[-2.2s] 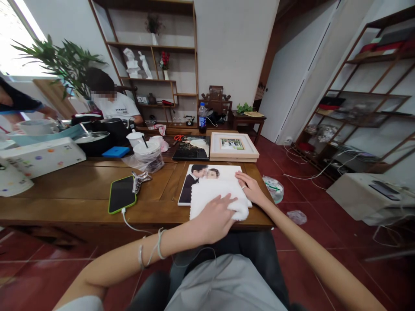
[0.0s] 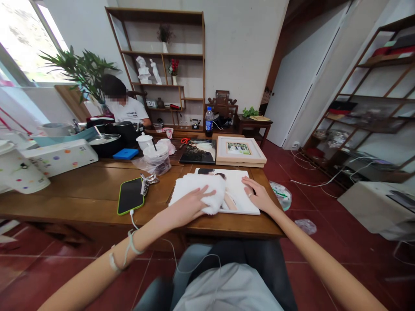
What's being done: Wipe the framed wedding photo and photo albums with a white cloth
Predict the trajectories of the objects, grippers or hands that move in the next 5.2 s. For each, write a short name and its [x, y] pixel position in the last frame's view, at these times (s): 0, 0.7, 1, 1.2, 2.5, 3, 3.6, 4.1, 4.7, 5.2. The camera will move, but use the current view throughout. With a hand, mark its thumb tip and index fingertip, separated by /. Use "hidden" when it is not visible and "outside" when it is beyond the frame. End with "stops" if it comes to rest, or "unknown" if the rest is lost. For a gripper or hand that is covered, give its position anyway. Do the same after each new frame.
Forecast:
white cleaning cloth: [198, 193] [201, 188] [200, 205] [205, 185] [214, 173] [216, 204] [220, 174] [225, 210] [229, 173] [232, 212]
left hand: [205, 210]/[212, 209] [208, 203]/[213, 204] [207, 227]/[210, 229] [216, 201]/[219, 200] [228, 182]/[228, 180] [227, 227]/[229, 222] [235, 185]/[236, 180] [240, 232]/[240, 227] [245, 177]/[243, 178] [248, 240]/[248, 233]

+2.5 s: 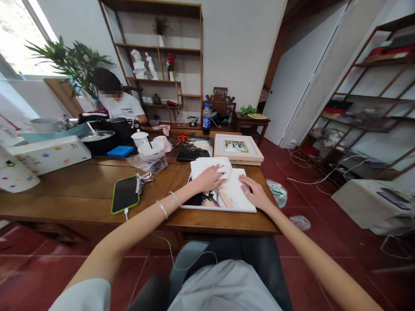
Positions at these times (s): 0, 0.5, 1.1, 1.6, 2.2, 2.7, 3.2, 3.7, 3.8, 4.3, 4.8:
white cleaning cloth: [211, 171] [212, 202] [216, 172] [221, 208] [226, 171] [229, 209] [204, 177] [197, 192] [195, 200] [198, 173] [198, 190]
left hand: [225, 180]/[224, 178] [223, 225]/[225, 220] [232, 183]/[232, 178] [236, 229]/[236, 224] [242, 175]/[240, 176] [244, 237]/[244, 231] [220, 189]/[221, 184] [208, 210]/[210, 208] [207, 221]/[208, 220] [211, 185]/[214, 181] [210, 207]/[213, 206]

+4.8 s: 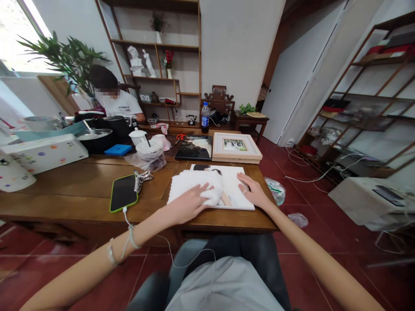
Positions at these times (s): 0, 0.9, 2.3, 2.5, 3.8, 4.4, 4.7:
white cleaning cloth: [196, 188] [195, 175] [206, 203] [208, 188] [211, 180] [215, 190] [217, 202]
left hand: [209, 205]/[212, 204] [206, 187]/[211, 184] [217, 227]/[220, 227] [219, 205]/[223, 205] [227, 197]/[228, 192] [228, 211]/[228, 207] [230, 225]/[227, 221]

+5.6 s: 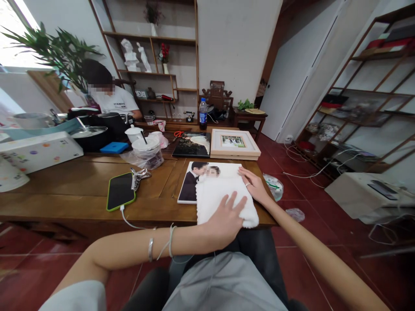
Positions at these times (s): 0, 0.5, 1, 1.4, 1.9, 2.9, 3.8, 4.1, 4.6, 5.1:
white cleaning cloth: [226, 201] [211, 176] [213, 167] [188, 164] [188, 201] [183, 195] [190, 179] [196, 194] [196, 166] [206, 198]
left hand: [239, 225]/[238, 222] [229, 185]/[225, 182] [230, 172]/[226, 171] [201, 171]/[203, 170] [205, 222]/[203, 225] [199, 212]/[200, 212] [203, 192]/[207, 192] [209, 213]/[212, 212] [209, 178]/[213, 176] [215, 222]/[218, 218]

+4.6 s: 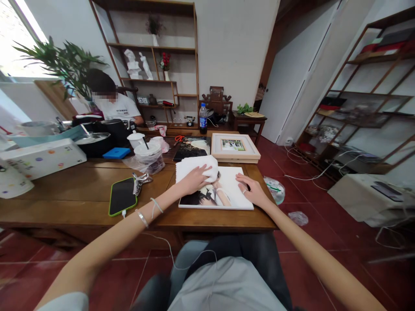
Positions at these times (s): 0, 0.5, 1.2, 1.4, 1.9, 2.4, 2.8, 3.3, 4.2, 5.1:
white cleaning cloth: [197, 170] [207, 202] [208, 177] [212, 199] [212, 174] [225, 206] [219, 190] [221, 177] [214, 171] [212, 173]
left hand: [210, 182]/[213, 180] [216, 226]/[219, 222] [221, 192]/[225, 190] [223, 221]/[226, 218] [228, 187]/[228, 183] [242, 227]/[240, 223] [235, 204]/[234, 201] [235, 191]/[237, 188] [229, 183]/[231, 179] [225, 188]/[226, 183]
right hand: [240, 186]/[234, 180] [240, 186]/[234, 180] [240, 186]/[234, 180] [240, 186]/[234, 180] [239, 186]/[234, 180] [242, 187]/[234, 180] [242, 186]/[234, 179] [244, 180]/[241, 169] [240, 185]/[234, 178] [240, 185]/[234, 178]

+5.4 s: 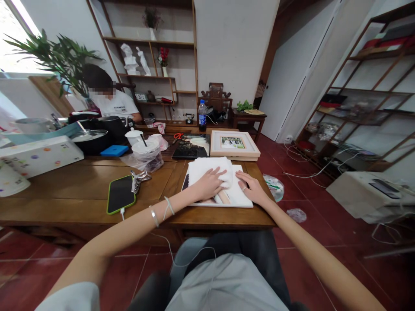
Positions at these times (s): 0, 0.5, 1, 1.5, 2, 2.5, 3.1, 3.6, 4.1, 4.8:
white cleaning cloth: [210, 174] [211, 197] [201, 167] [210, 207] [199, 169] [198, 195] [199, 169] [194, 180] [195, 187] [191, 179]
left hand: [224, 187]/[226, 185] [224, 218]/[225, 216] [217, 176]/[218, 174] [220, 231]/[222, 229] [213, 181]/[215, 179] [210, 215]/[214, 214] [210, 181]/[214, 180] [204, 195]/[209, 194] [202, 204]/[208, 205] [201, 194]/[203, 195]

